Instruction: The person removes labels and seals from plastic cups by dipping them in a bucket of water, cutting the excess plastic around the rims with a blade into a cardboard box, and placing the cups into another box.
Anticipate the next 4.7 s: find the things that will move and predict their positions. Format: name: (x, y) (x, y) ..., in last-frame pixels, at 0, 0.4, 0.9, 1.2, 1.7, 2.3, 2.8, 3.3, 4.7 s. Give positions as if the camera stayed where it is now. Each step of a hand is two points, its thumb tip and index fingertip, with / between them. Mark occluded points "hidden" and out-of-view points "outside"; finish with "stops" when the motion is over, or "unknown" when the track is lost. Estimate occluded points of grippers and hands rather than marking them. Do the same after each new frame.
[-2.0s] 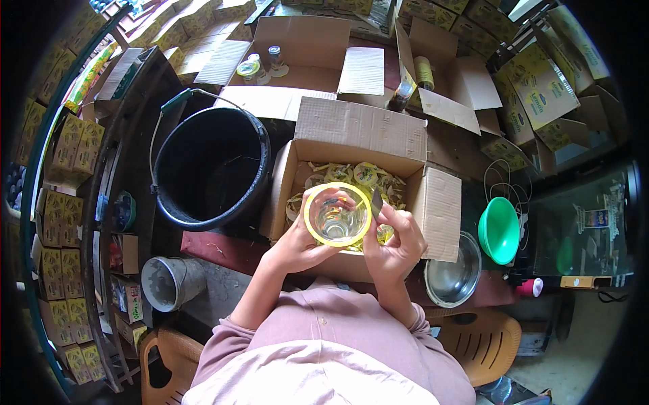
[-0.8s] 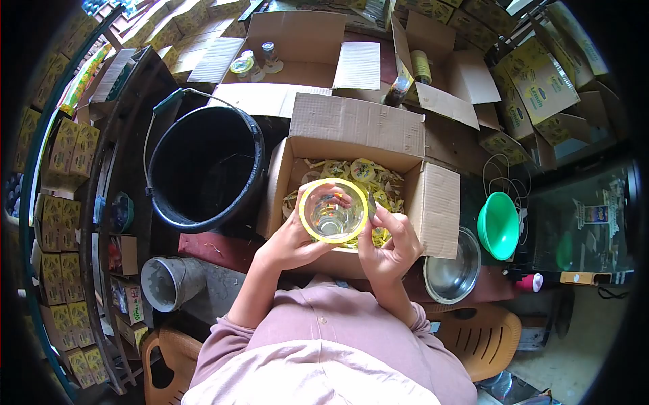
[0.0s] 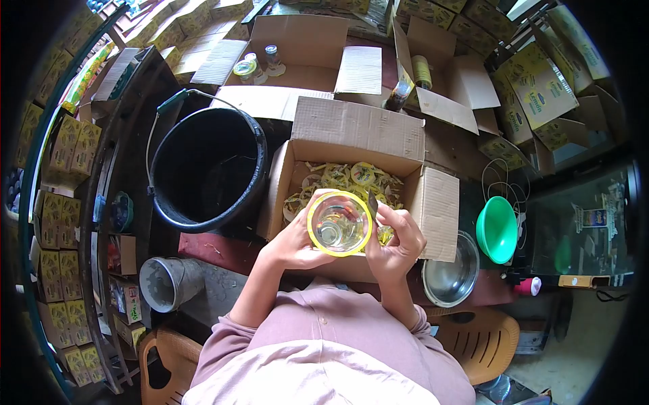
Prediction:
clear plastic cup with yellow rim: (339, 223) (332, 217) (336, 216) (338, 220) (321, 205) (328, 200) (327, 198) (333, 203) (337, 211)
metal cutter blade: (373, 206) (368, 208) (374, 209) (373, 211) (359, 200) (365, 200) (364, 202) (368, 197) (373, 196)
left hand: (342, 253)/(346, 202) (348, 244)/(332, 194) (346, 245)/(340, 193) (344, 249)/(344, 201) (340, 231)/(318, 177) (352, 230)/(329, 177) (350, 228)/(324, 176) (354, 236)/(331, 179) (351, 242)/(343, 191)

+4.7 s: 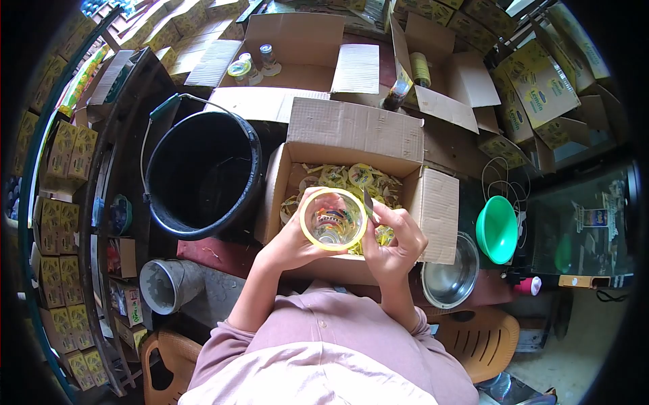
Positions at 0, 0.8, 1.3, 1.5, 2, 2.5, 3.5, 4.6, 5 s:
clear plastic cup with yellow rim: (333, 220) (333, 216) (337, 216) (338, 218) (339, 221) (336, 222) hidden (308, 254) (292, 243)
metal cutter blade: (369, 206) (371, 215) (373, 206) (374, 203) (374, 208) (371, 210) (371, 215) (394, 219) (415, 251)
right hand: (369, 222)/(373, 200) (364, 226)/(378, 213) (367, 223)/(378, 208) (368, 219)/(379, 202) (373, 224)/(381, 209) (370, 228)/(378, 212) (372, 229)/(378, 215) (398, 238)/(417, 208) (412, 253)/(429, 245)

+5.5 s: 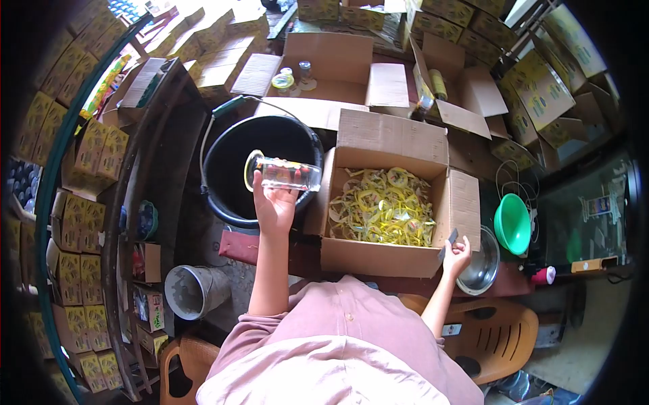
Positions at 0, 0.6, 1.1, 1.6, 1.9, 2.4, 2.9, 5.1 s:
clear plastic cup with yellow rim: (283, 174) (274, 185) (295, 165) (304, 149) (312, 145) (437, 90) (424, 105) (424, 106)
metal cutter blade: (448, 244) (444, 225) (448, 244) stops
left hand: (254, 175)/(269, 162) (256, 176)/(280, 159) (274, 170)/(298, 153) (294, 212)/(324, 202) (257, 181)/(253, 182) (267, 176)/(261, 176) (267, 175)/(263, 179) unknown
right hand: (446, 242)/(465, 236) (449, 210)/(457, 207) (351, 203)/(367, 150) (303, 165)/(310, 140) (311, 175)/(315, 147) (437, 91)/(447, 90) (413, 119)/(423, 110) unknown

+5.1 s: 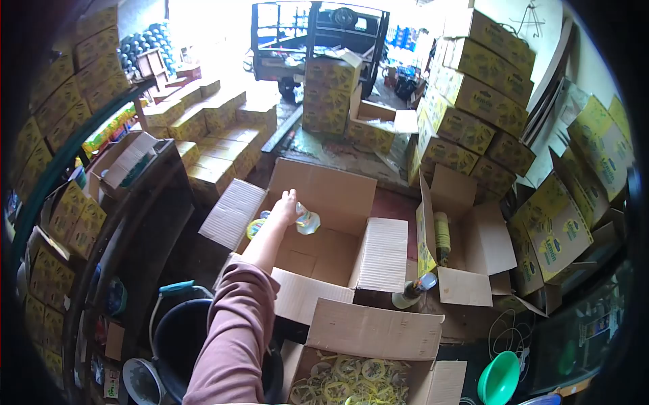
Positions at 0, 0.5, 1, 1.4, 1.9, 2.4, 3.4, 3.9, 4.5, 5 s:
metal cutter blade: outside outside outside outside outside outside outside (357, 404) outside outside
plastic cup with yellow lemon seal: hidden (192, 315) (193, 381) (201, 375) (213, 382) (216, 392) (217, 394) (217, 389) (218, 391) (225, 395)

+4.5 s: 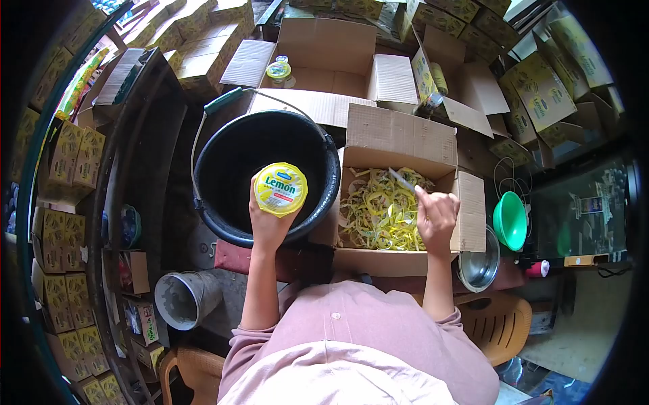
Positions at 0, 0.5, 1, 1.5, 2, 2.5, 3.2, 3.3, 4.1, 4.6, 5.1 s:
metal cutter blade: (403, 181) (317, 188) (280, 189) (417, 173) (405, 190) (354, 173) (279, 181) (278, 181) (286, 187) (313, 172) (272, 178)
plastic cup with yellow lemon seal: (280, 190) (287, 191) (284, 190) (351, 196) (289, 184) (286, 187) (282, 185) (283, 185) (277, 183) (269, 177) (269, 185)
left hand: (302, 198)/(277, 174) (308, 201)/(285, 174) (307, 201)/(280, 173) (357, 216)/(357, 174) (306, 197)/(287, 165) (301, 196)/(284, 169) (301, 194)/(280, 167) (301, 195)/(280, 167) (295, 192)/(269, 165) (289, 191)/(253, 166) (292, 188)/(250, 171)
right hand: (422, 202)/(418, 189) (350, 206)/(334, 192) (317, 210)/(296, 195) (425, 199)/(426, 181) (416, 204)/(419, 187) (372, 191)/(364, 173) (315, 208)/(296, 188) (313, 208)/(294, 188) (334, 216)/(310, 196) (355, 193)/(336, 176) (301, 198)/(287, 181)

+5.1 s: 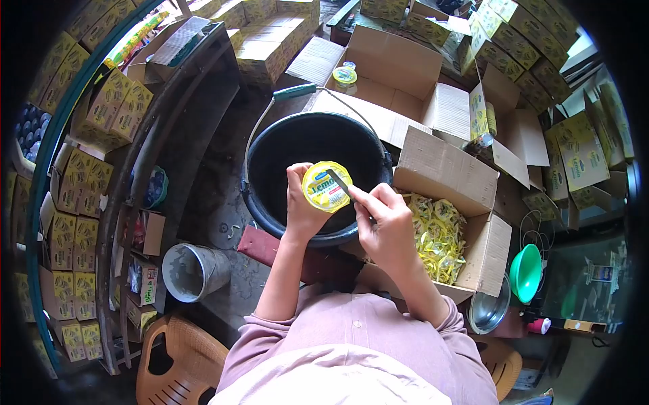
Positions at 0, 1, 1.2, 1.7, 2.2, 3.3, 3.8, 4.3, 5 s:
metal cutter blade: (340, 182) (332, 184) (331, 183) (329, 185) (337, 194) (444, 267) (442, 270) (433, 264) (443, 238)
plastic cup with yellow lemon seal: (327, 187) (329, 188) (328, 187) (329, 187) (328, 185) (303, 200) (297, 194) (299, 173) (288, 206)
left hand: (348, 196)/(312, 168) (346, 194)/(315, 169) (347, 194)/(314, 169) (346, 194)/(313, 169) (345, 193)/(314, 168) (317, 193)/(314, 175) (317, 188)/(320, 179) (316, 176)/(314, 172) (303, 225)/(299, 202)
right hand: (360, 208)/(352, 189) (351, 213)/(343, 195) (350, 212)/(342, 194) (352, 214)/(342, 195) (361, 222)/(349, 203) (450, 281)/(453, 270) (445, 284)/(449, 272) (438, 280)/(442, 270) (449, 257)/(456, 241)

